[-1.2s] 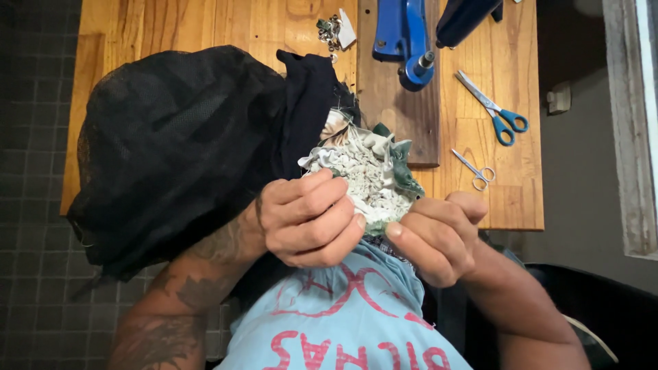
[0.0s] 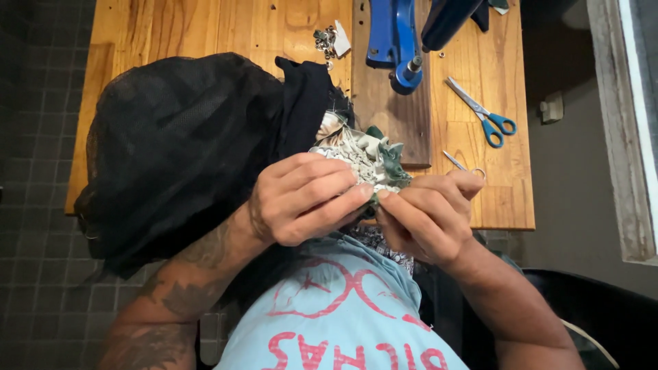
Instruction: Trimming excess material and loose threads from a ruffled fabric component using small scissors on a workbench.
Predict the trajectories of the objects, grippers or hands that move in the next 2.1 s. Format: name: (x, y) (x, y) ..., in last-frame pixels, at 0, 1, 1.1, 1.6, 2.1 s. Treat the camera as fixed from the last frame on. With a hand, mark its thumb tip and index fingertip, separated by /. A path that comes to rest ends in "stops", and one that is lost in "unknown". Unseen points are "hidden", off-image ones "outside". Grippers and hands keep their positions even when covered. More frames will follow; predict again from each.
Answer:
left hand: (371, 201)/(371, 191) (361, 210)/(368, 206) (359, 212)/(369, 204) (350, 223)/(369, 214) (364, 212)/(375, 194)
right hand: (380, 200)/(380, 196) (380, 214)/(383, 202) (381, 212)/(381, 204) (381, 225)/(382, 212) (379, 204)/(392, 199)

